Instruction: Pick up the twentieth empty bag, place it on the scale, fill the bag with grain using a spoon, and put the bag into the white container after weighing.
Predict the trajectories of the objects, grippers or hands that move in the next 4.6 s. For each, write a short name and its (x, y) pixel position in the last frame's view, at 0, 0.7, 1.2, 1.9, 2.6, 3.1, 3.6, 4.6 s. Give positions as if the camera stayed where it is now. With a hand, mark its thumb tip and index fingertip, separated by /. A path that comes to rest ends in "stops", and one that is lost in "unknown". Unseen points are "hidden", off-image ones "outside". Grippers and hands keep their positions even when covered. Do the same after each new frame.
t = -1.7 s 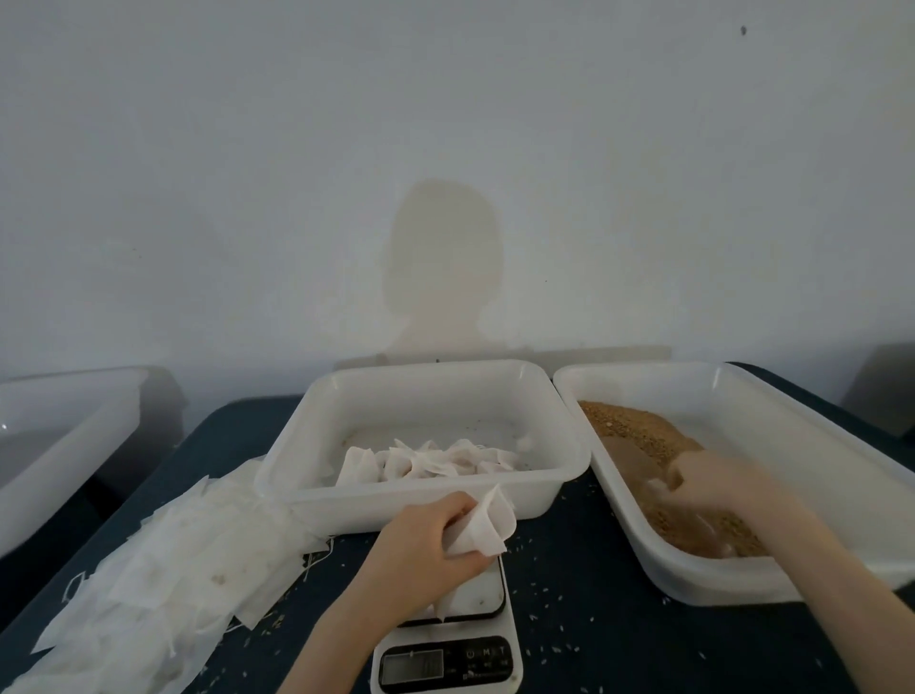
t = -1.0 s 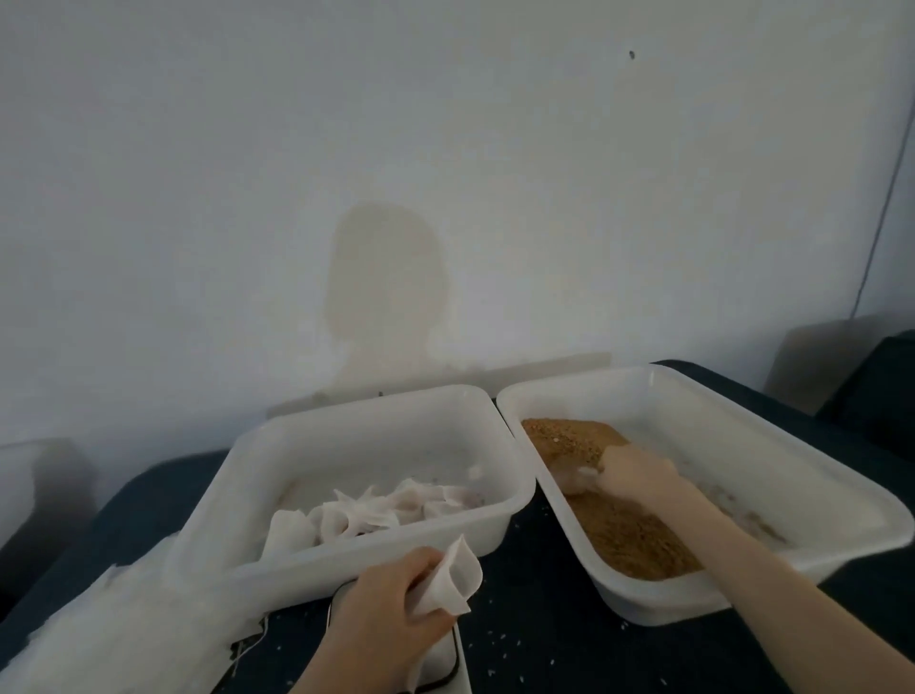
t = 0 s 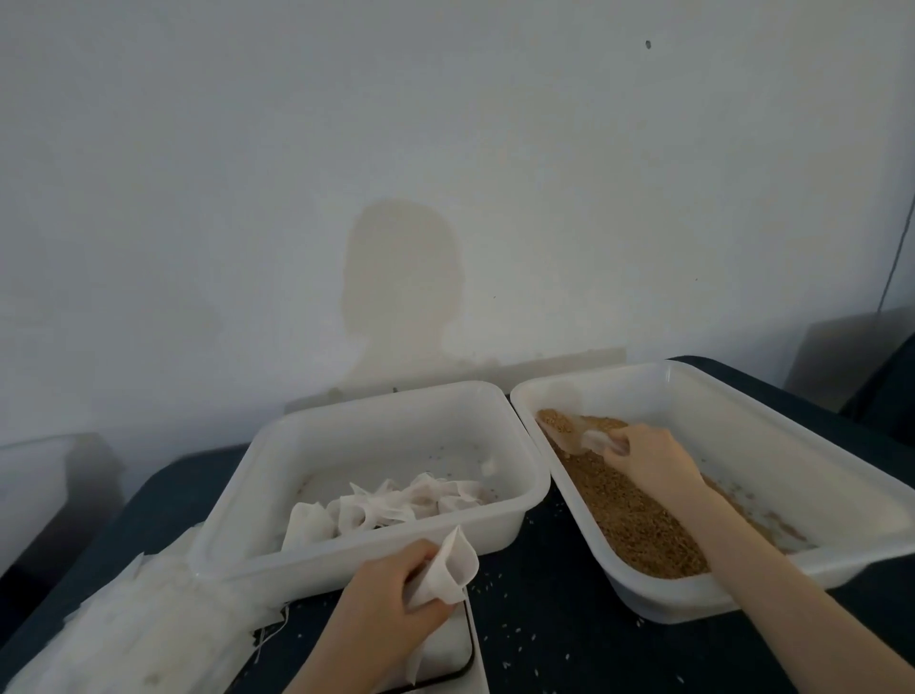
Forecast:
clear plastic scoop: (575, 435) (427, 516) (421, 546) (431, 556) (388, 519) (373, 505) (403, 496) (413, 490)
white drawstring filter bag: (442, 577) (328, 579) (329, 596) (348, 600) (364, 592) (370, 580) (350, 566) (357, 555)
left hand: (460, 595)/(458, 578) (349, 584)/(343, 576) (363, 615)/(354, 573) (379, 611)/(367, 534) (396, 584)/(380, 538) (398, 574)/(381, 567) (376, 563)/(361, 526) (379, 547)/(361, 505)
right hand: (609, 449)/(622, 462) (508, 490)/(480, 481) (501, 516)/(467, 507) (507, 525)/(467, 515) (415, 430)/(383, 437) (413, 419)/(380, 451) (532, 432)/(458, 421) (533, 440)/(467, 426)

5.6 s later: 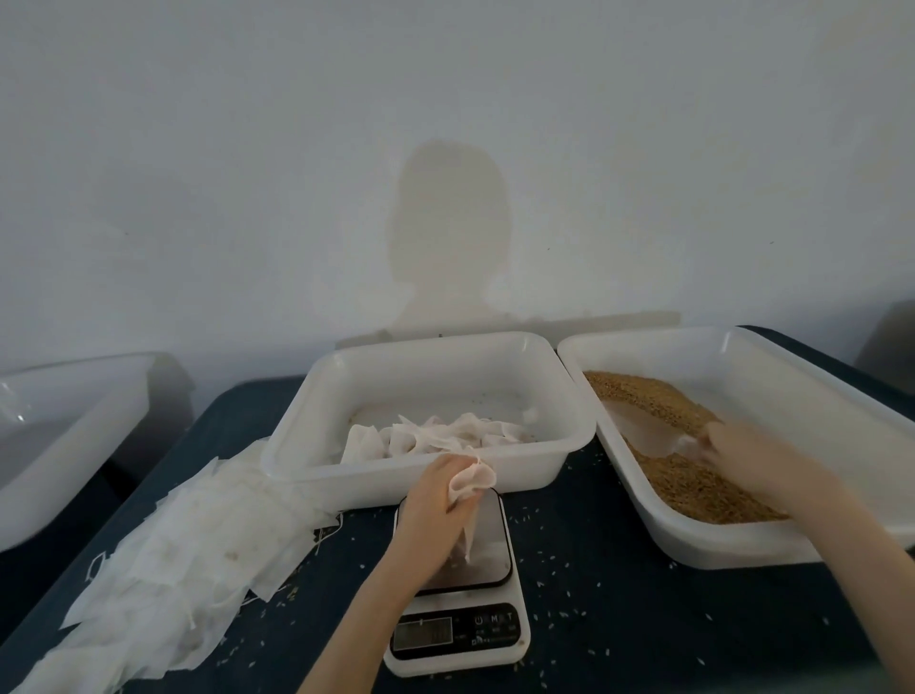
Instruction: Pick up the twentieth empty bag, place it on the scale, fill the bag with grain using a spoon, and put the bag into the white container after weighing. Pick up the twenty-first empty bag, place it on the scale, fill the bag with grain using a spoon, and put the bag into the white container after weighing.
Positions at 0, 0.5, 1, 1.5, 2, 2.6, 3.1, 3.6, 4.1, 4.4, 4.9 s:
white drawstring filter bag: (469, 495) (450, 519) (433, 518) (433, 518) (433, 518) (433, 518) (410, 519) (423, 414) (486, 437) (487, 435) (481, 431)
left hand: (475, 489)/(480, 463) (440, 507)/(447, 493) (390, 517)/(390, 483) (339, 513)/(359, 515) (343, 519)/(362, 517) (348, 522)/(366, 519) (351, 525)/(369, 521) (352, 524)/(369, 520) (355, 523)/(371, 519) (332, 527)/(343, 515) (296, 545)/(307, 542)
right hand: (697, 443)/(708, 454) (586, 421)/(580, 427) (520, 503)/(517, 514) (524, 507)/(519, 511) (524, 510)/(519, 515) (464, 498)/(459, 495) (396, 494)/(401, 492) (430, 375)/(431, 389) (491, 432)/(489, 438) (491, 417)/(499, 436) (485, 416)/(485, 405)

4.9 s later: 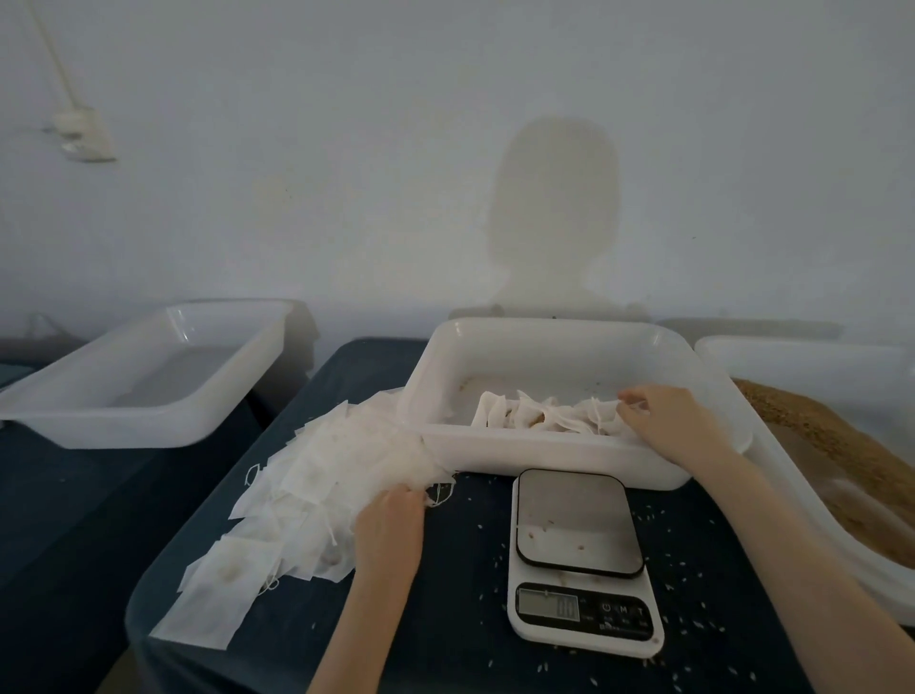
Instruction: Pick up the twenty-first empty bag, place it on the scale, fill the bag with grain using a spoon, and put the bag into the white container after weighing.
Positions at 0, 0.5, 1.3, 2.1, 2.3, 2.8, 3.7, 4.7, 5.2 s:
white drawstring filter bag: (407, 484) (495, 469) (573, 482) (596, 481) (608, 474) (617, 469) (608, 492) (618, 477) (632, 487)
left hand: (421, 492)/(428, 492) (496, 417)/(505, 420) (594, 458)/(599, 457) (589, 456)/(598, 457) (605, 443)/(602, 446) (623, 438)/(626, 433) (602, 485)/(606, 459) (634, 501)/(628, 476) (641, 509)/(640, 485)
right hand: (621, 403)/(617, 392) (514, 446)/(502, 448) (591, 449)/(586, 476) (625, 456)/(634, 490) (620, 444)/(628, 456) (605, 465)/(597, 479) (615, 470)/(602, 481) (653, 450)/(645, 461) (841, 494)/(894, 504)

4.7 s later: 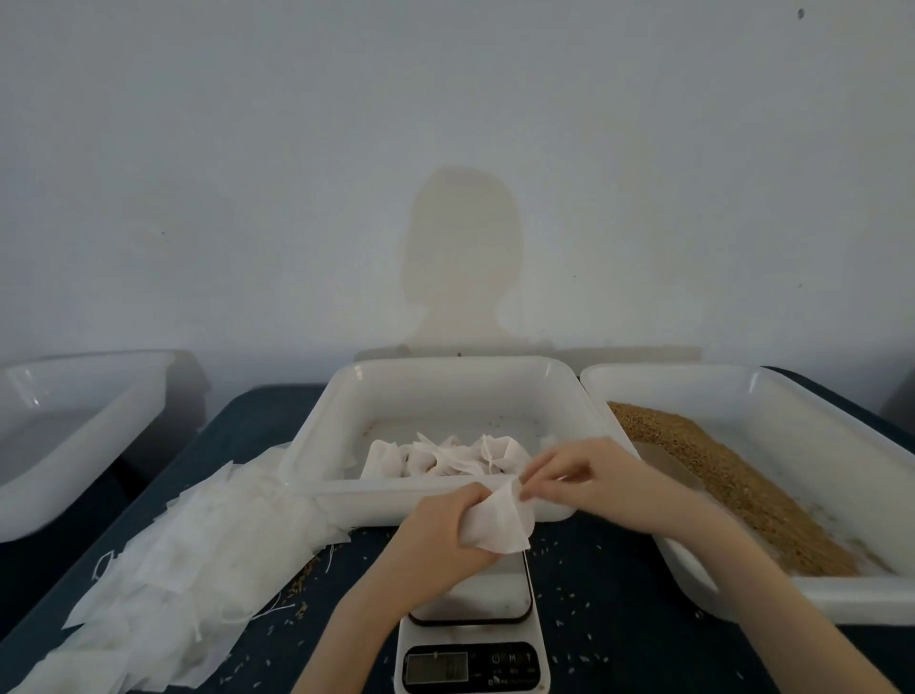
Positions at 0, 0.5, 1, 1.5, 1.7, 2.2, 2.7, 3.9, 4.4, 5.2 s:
clear plastic scoop: (669, 469) (669, 469) (678, 465) (659, 445) (663, 443) (665, 403) (620, 368) (514, 521) (517, 518) (500, 453)
white drawstring filter bag: (495, 522) (512, 529) (514, 540) (510, 555) (496, 549) (489, 547) (434, 527) (429, 532) (432, 527) (448, 506)
left hand: (512, 544)/(507, 519) (523, 551)/(520, 526) (530, 550)/(527, 533) (506, 573)/(521, 522) (507, 550)/(515, 514) (507, 559)/(507, 532) (449, 545)/(449, 524) (456, 553)/(440, 492) (465, 548)/(448, 480) (491, 520)/(467, 496)
right hand: (524, 491)/(516, 504) (701, 507)/(739, 512) (683, 465)/(708, 478) (662, 450)/(671, 467) (672, 443)/(681, 462) (668, 412)/(671, 419) (654, 399)/(649, 386) (573, 516)/(540, 493) (561, 501)/(538, 492) (565, 384)/(521, 411)

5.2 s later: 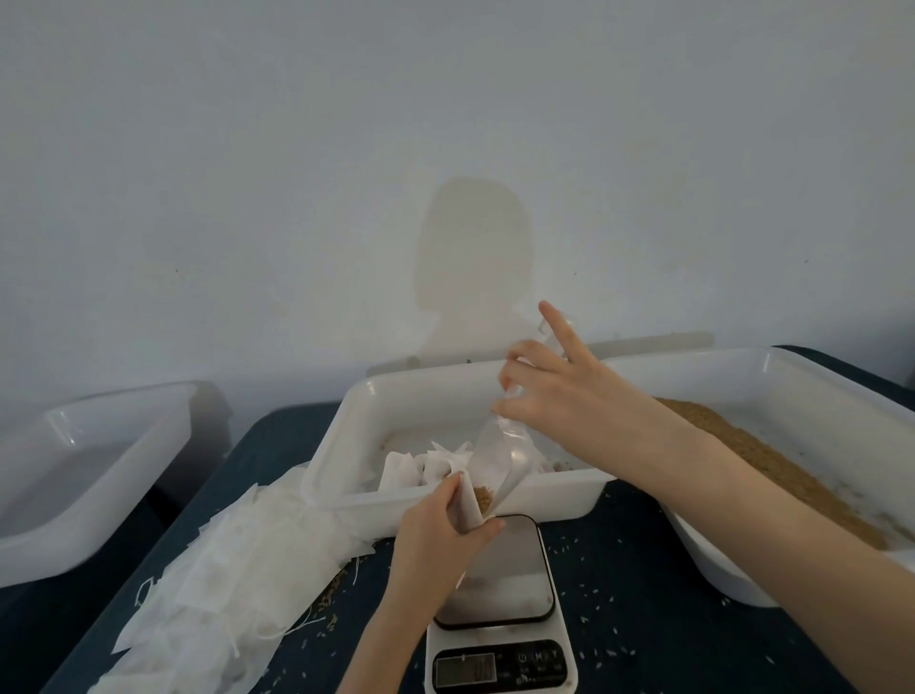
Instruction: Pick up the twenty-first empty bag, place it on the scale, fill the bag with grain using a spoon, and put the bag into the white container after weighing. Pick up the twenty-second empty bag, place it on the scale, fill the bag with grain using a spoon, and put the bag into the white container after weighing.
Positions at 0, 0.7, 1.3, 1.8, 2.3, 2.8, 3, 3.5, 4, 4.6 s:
clear plastic scoop: (500, 455) (553, 423) (670, 443) (691, 496) stops
white drawstring filter bag: (465, 511) (483, 502) (498, 546) (475, 541) (475, 543) (475, 543) (475, 543) (474, 543) (485, 473) (550, 465)
left hand: (507, 522)/(481, 500) (492, 481)/(496, 482) (505, 524)/(506, 515) (461, 533)/(462, 507) (388, 537)/(408, 556) (390, 538)/(402, 561) stops
right hand: (563, 384)/(525, 413) (626, 398)/(595, 380) (718, 466)/(707, 478) (586, 447)/(586, 451) (561, 514)/(567, 540) (563, 514)/(562, 536) (563, 513)/(560, 533) (460, 570)/(461, 517) (477, 434)/(482, 449) (546, 451)/(561, 471)

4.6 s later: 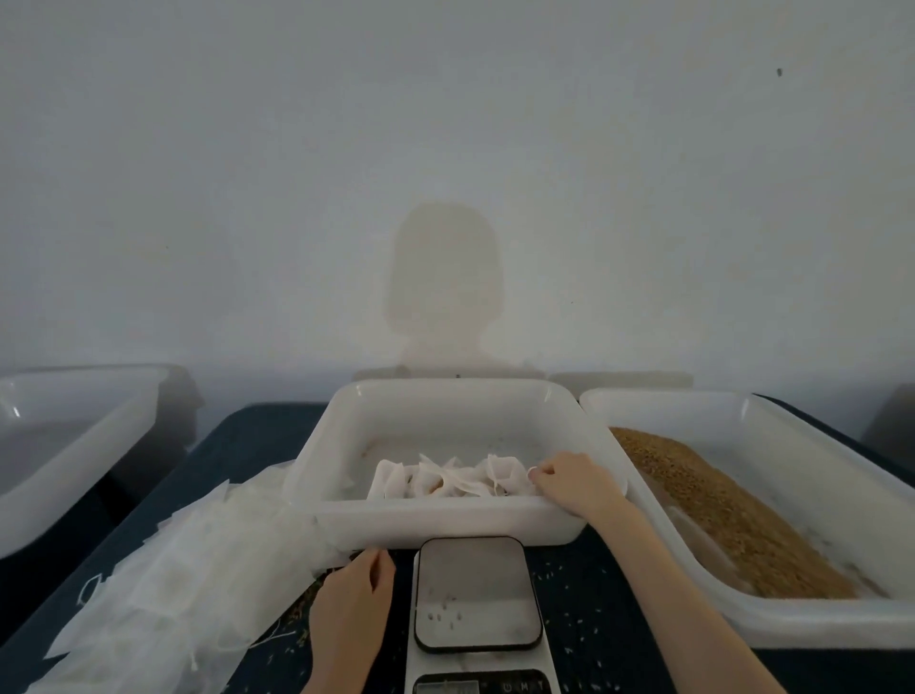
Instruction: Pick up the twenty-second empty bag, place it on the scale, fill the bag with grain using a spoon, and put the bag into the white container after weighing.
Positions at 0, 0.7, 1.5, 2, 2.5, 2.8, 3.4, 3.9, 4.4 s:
white drawstring filter bag: hidden (319, 546) (436, 508) (449, 528) (466, 554) (480, 558) (502, 538) (518, 525) (516, 500)
left hand: (380, 548)/(384, 573) (296, 590)/(279, 568) (432, 474)/(437, 457) (461, 491)/(465, 492) (465, 481)/(451, 476) (480, 489)/(469, 490) (522, 561)/(518, 530) (538, 552)/(508, 542) (529, 523)/(505, 515)
right hand: (539, 472)/(555, 494) (484, 495)/(460, 502) (419, 513)/(429, 510) (450, 512)/(448, 517) (482, 524)/(452, 523) (477, 535)/(490, 569) (527, 531)/(549, 562) (535, 518)/(541, 537) (673, 497)/(694, 505)

